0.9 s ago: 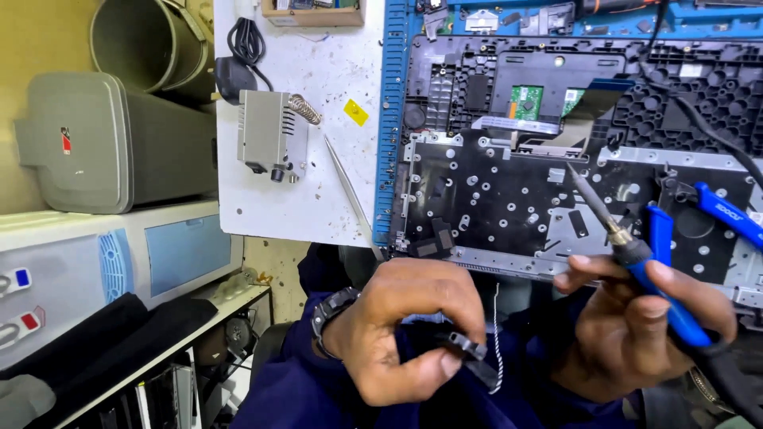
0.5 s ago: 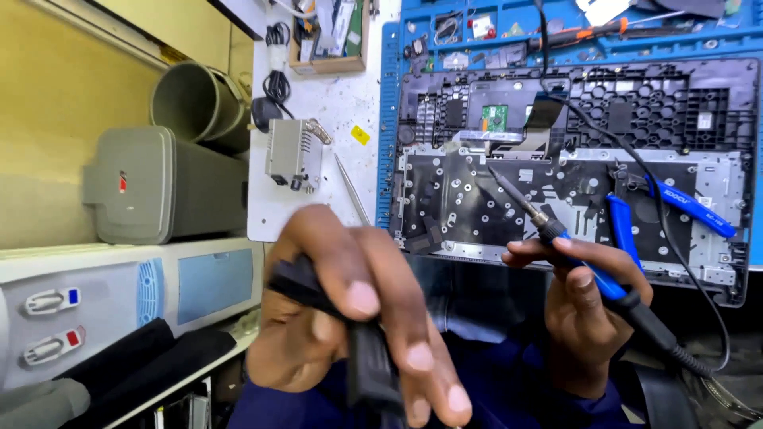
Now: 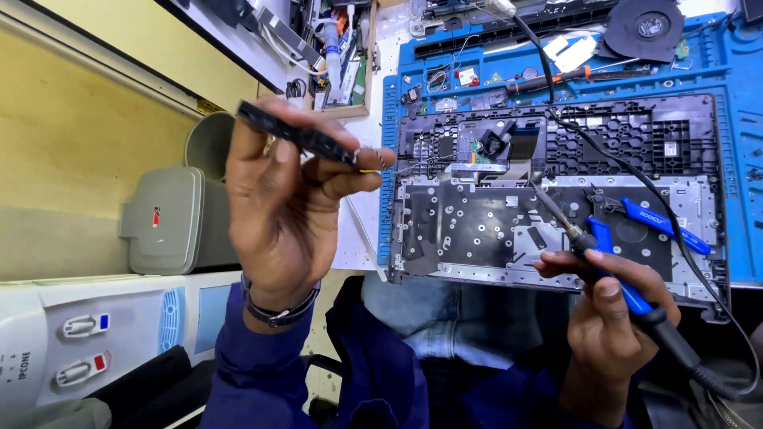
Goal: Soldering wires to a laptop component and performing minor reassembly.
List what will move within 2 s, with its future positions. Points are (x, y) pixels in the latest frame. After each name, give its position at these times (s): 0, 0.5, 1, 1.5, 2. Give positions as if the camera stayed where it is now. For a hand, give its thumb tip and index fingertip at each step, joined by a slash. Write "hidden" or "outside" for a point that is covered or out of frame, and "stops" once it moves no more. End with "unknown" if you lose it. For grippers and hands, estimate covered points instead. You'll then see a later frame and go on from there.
blue-handled soldering iron: (610, 279) (608, 254) (582, 263) (482, 232) (490, 152)
black laptop speaker with twisted wire: (298, 133) (387, 217) (390, 211) stops
left hand: (286, 147)/(304, 122) (371, 208)/(378, 200) (360, 223)/(382, 207) (401, 280)/(405, 273) (405, 284)/(410, 271)
right hand: (606, 280)/(591, 256) (609, 268)/(602, 253) (602, 280)/(601, 253) (495, 250)/(513, 228) (465, 122)/(476, 127)

